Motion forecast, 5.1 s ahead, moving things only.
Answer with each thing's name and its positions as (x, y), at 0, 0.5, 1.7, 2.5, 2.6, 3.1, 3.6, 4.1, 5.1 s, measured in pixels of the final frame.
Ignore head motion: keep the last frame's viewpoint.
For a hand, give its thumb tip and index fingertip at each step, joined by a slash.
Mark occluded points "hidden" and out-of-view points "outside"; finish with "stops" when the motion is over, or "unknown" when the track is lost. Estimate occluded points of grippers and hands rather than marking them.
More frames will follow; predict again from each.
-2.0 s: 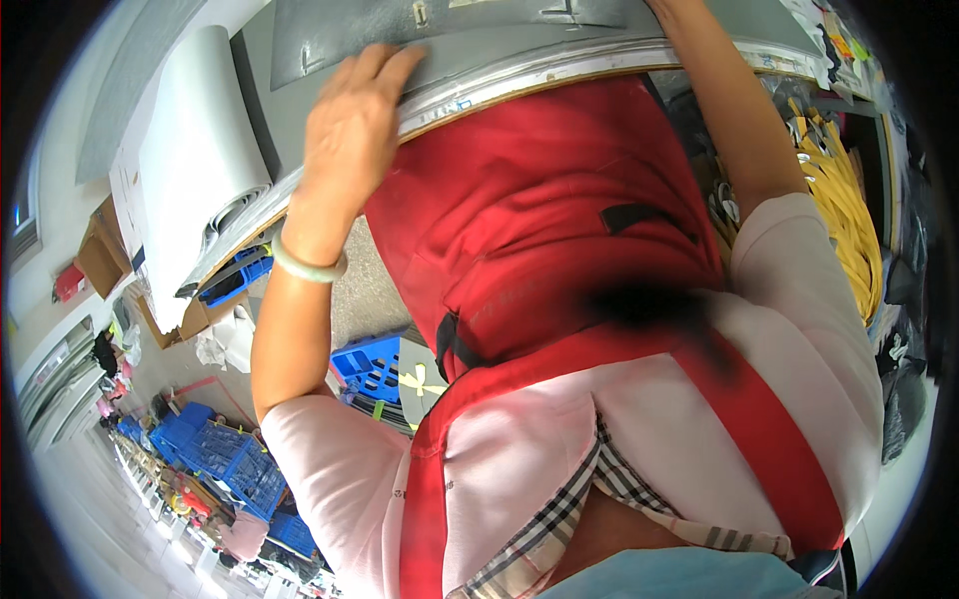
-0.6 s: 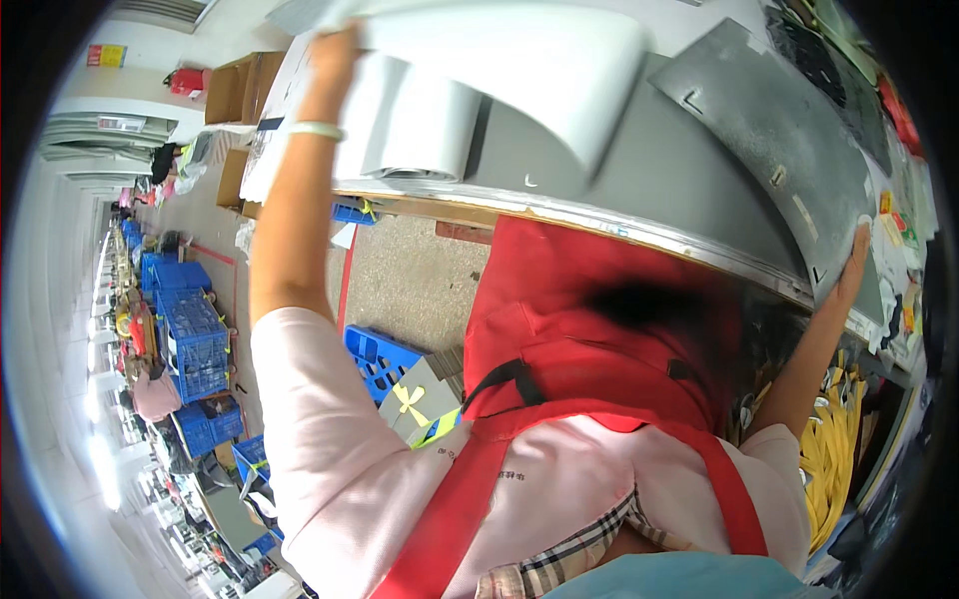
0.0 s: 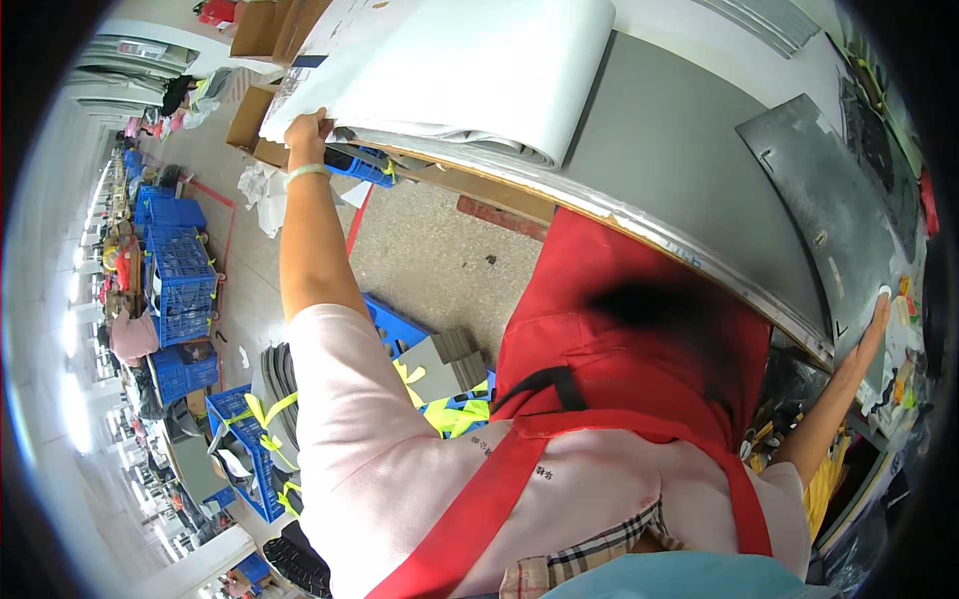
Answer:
grey metal stencil plate: (832, 202) (823, 186) (689, 169) (687, 152) (686, 152) (663, 147) (692, 160) stops
white tailor's chalk: (884, 291) (889, 270) hidden hidden hidden (815, 191) (802, 236) (787, 282) (806, 155)
grey fabric sheet with white backing: (465, 60) (491, 64) stops
left hand: (323, 109)/(318, 110) (316, 106)/(292, 107) (637, 207)/(643, 186) (629, 203)/(635, 190) (629, 203)/(635, 190) (756, 223)/(747, 218) (755, 205)/(759, 194) unknown
right hand: (884, 296)/(881, 288) (884, 269)/(876, 255) (816, 182)/(816, 192) (809, 181)/(809, 191) (809, 181)/(808, 190) (815, 192)/(817, 199) (817, 243)/(814, 247) (786, 285)/(791, 280) (811, 157)/(813, 159)

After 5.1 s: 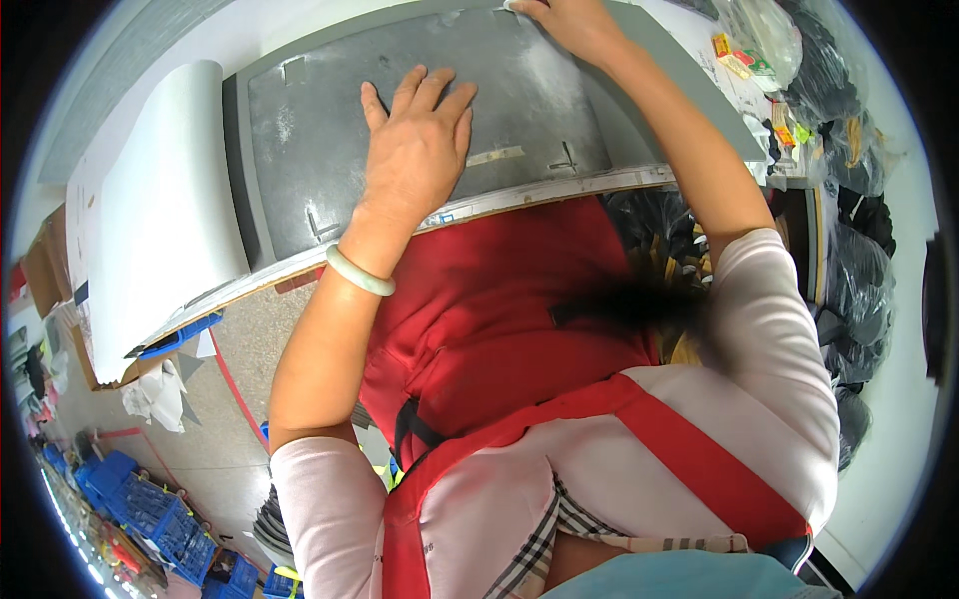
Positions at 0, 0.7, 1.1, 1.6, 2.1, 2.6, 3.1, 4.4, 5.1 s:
grey metal stencil plate: (420, 105) (420, 105) (420, 105) (420, 105) (420, 105) (420, 105) (420, 105) (407, 86) (432, 87)
white tailor's chalk: (511, 6) (521, 18) (337, 38) (302, 57) (309, 63) (320, 189) (326, 210) hidden hidden
grey fabric sheet with white backing: (622, 127) (622, 127) (622, 127) (622, 127) (622, 127) (622, 127) (622, 127) (622, 127) (479, 150)
left hand: (464, 115)/(468, 87) (466, 112)/(469, 84) (473, 111)/(468, 81) (481, 113)/(473, 85) (482, 110)/(469, 90) (489, 116)/(474, 81) (488, 113)/(473, 77) (459, 105)/(454, 78) (405, 196)/(399, 176)
right hand: (516, 3)/(523, 3) outside (342, 36)/(352, 31) (301, 49)/(313, 39) (302, 56)/(311, 56) (318, 191)/(327, 185) (328, 210)/(337, 190) (560, 14)/(557, 14) outside

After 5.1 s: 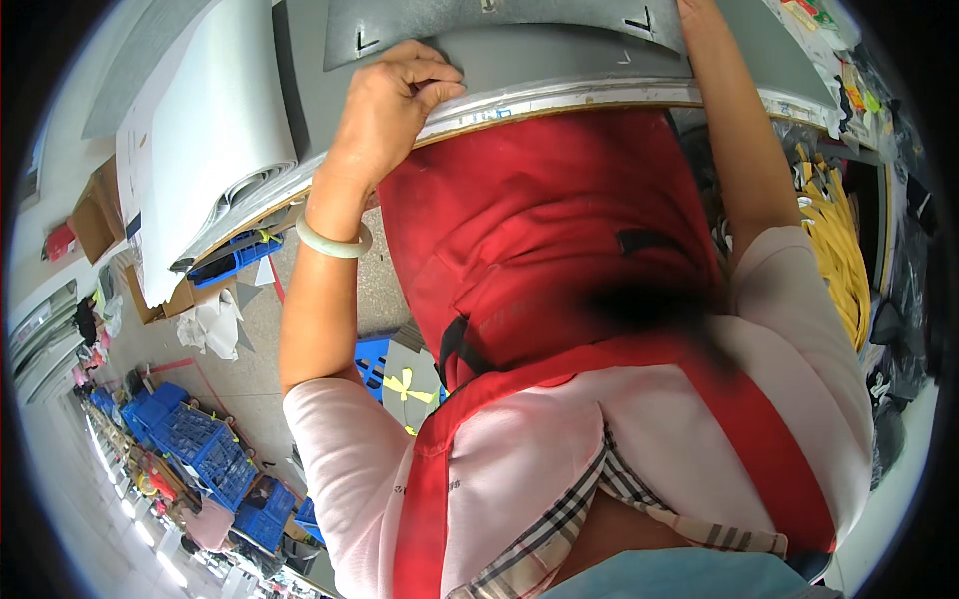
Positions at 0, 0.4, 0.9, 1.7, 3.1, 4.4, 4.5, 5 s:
grey metal stencil plate: (491, 9) (490, 16) (485, 23) outside (485, 10) (476, 24) (475, 22) (470, 18)
grey fabric sheet with white backing: (539, 57) (537, 60) (538, 60) (473, 45) (217, 114) stops
left hand: (461, 91)/(454, 73) (469, 93)/(462, 76) (478, 86)/(473, 81) (640, 61)/(654, 46) (144, 231)/(133, 235) (404, 119)/(402, 103) stops

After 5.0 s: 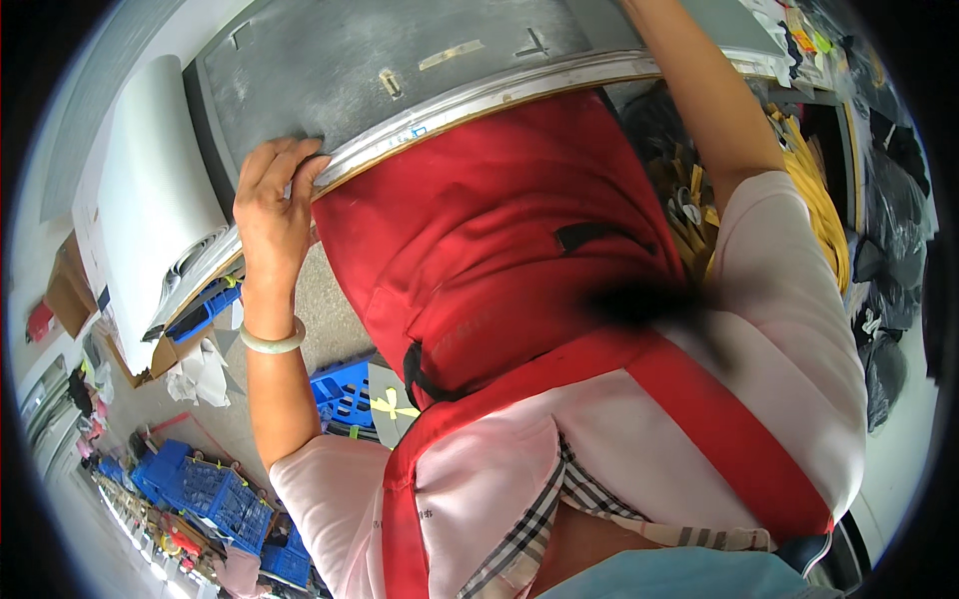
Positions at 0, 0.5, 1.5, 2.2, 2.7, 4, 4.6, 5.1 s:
grey metal stencil plate: (372, 37) (409, 25) (389, 34) stops
white tailor's chalk: hidden hidden (529, 45) outside outside (250, 19) (260, 36) (269, 52)
left hand: (317, 162)/(312, 145) (377, 104)/(371, 90) (418, 13)/outside (420, 16)/outside (427, 23)/outside (443, 15)/outside (449, 15)/outside (442, 21)/outside
right hand: outside outside (534, 46)/(537, 36) (541, 1)/(546, 2) outside (249, 18)/(264, 6) (251, 9)/(255, 7) (260, 50)/(274, 52)

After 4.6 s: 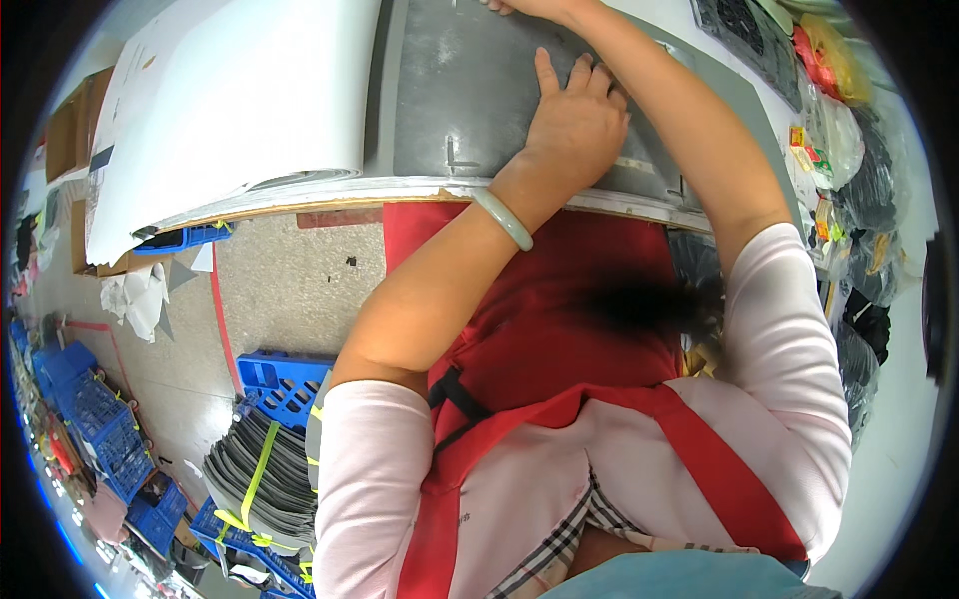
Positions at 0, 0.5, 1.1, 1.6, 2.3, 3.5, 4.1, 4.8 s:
grey metal stencil plate: (517, 75) (517, 75) (517, 75) (517, 75) (517, 75) (572, 91) (552, 90) (550, 92)
white tailor's chalk: (470, 14) (475, 37) (454, 153) (454, 148) (688, 74) hidden hidden hidden
grey fabric sheet with white backing: (734, 105) (734, 105) (734, 105) (734, 105) (734, 105) (631, 173) stops
left hand: (621, 117)/(617, 85) (610, 116)/(609, 88) (617, 124)/(612, 88) (622, 114)/(617, 84) (615, 108)/(608, 83) (578, 177)/(572, 153) (590, 171)/(583, 159) (578, 170)/(579, 163)
right hand: outside (471, 28)/(478, 40) (471, 146)/(483, 134) (474, 143)/(489, 130) (696, 82)/(695, 84) (733, 77)/(703, 62) stops

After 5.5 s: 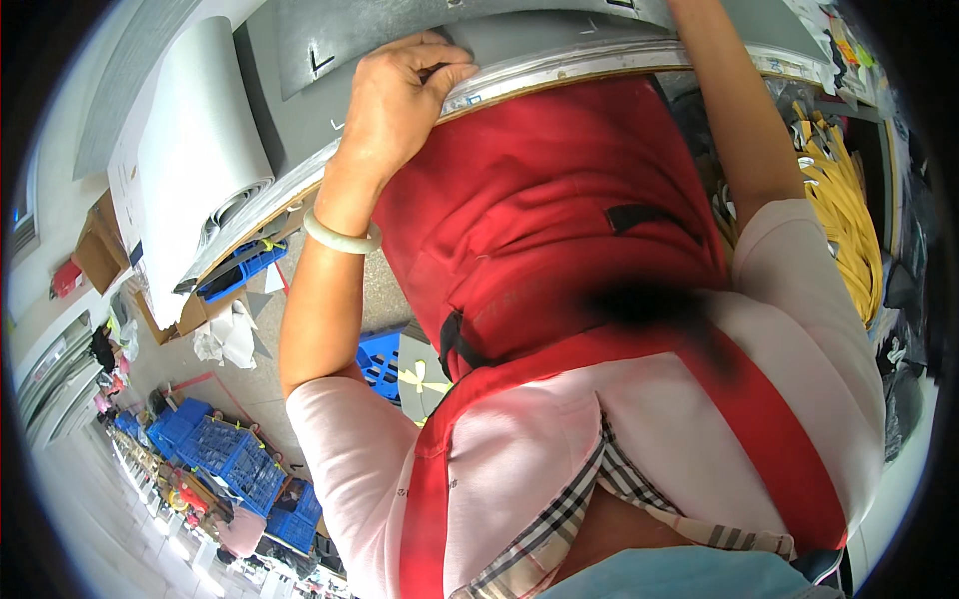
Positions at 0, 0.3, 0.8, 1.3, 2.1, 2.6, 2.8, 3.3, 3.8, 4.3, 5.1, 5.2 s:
grey metal stencil plate: (442, 7) (448, 12) outside outside outside outside outside outside outside outside (430, 20) (433, 22)
grey fabric sheet with white backing: (517, 36) (517, 38) (412, 64) (323, 127) (211, 146) (190, 139) stops
left hand: (462, 69)/(460, 59) (429, 83)/(448, 54) (597, 24)/(620, 9) outside (143, 280)/(150, 289) (219, 450)/(239, 401) outside outside outside (356, 99)/(347, 87) (356, 132)/(339, 117) (362, 130)/(344, 120)

